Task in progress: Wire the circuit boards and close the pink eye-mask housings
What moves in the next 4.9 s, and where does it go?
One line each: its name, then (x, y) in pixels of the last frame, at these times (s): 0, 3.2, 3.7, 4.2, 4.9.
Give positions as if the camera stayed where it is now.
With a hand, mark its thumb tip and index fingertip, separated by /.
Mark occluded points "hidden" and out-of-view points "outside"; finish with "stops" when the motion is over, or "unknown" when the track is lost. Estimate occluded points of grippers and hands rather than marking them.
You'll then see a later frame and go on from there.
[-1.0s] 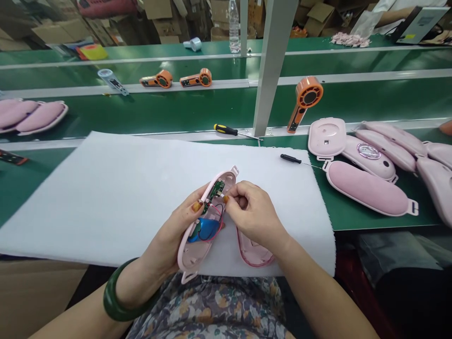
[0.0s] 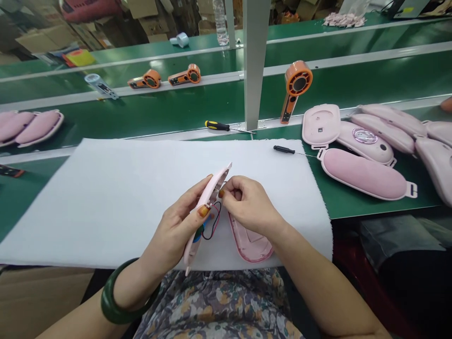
pink housing shell with circuit board and blue battery: (205, 217) hidden (206, 225) (211, 224) (212, 223)
right hand: (226, 196)/(229, 202) (234, 192)/(228, 190) (231, 193)/(226, 193) (230, 194)/(229, 198) (231, 194)/(227, 197)

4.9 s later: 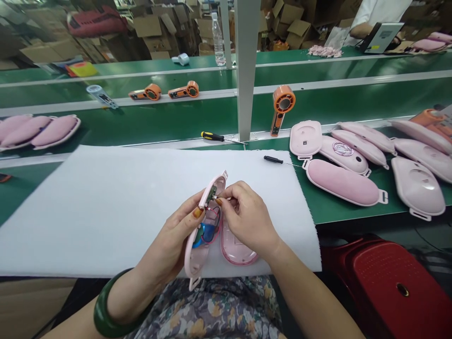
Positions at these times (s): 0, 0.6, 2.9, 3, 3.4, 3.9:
pink housing shell with circuit board and blue battery: (204, 229) (205, 228) (180, 231) stops
pink padded housing cover: (237, 237) (237, 237) (173, 218) (167, 218) (179, 217) (163, 231)
left hand: (206, 204)/(213, 188) (205, 206)/(212, 188) (136, 224)/(123, 197) (139, 217)/(140, 191) (174, 206)/(183, 199) (166, 203)/(183, 197)
right hand: (223, 199)/(219, 202) (225, 199)/(220, 203) (202, 238)/(186, 206) (198, 239)/(178, 207) (195, 233)/(191, 201) (168, 269)/(165, 221)

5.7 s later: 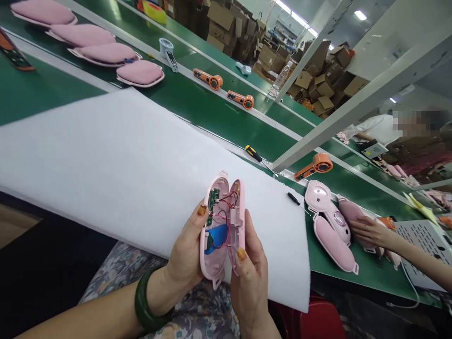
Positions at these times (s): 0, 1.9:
pink housing shell with circuit board and blue battery: (215, 230) (253, 227)
pink padded housing cover: (237, 227) (261, 242)
left hand: (211, 206)/(222, 199) (240, 246)/(243, 219)
right hand: (237, 248)/(245, 213) (297, 240)/(287, 226)

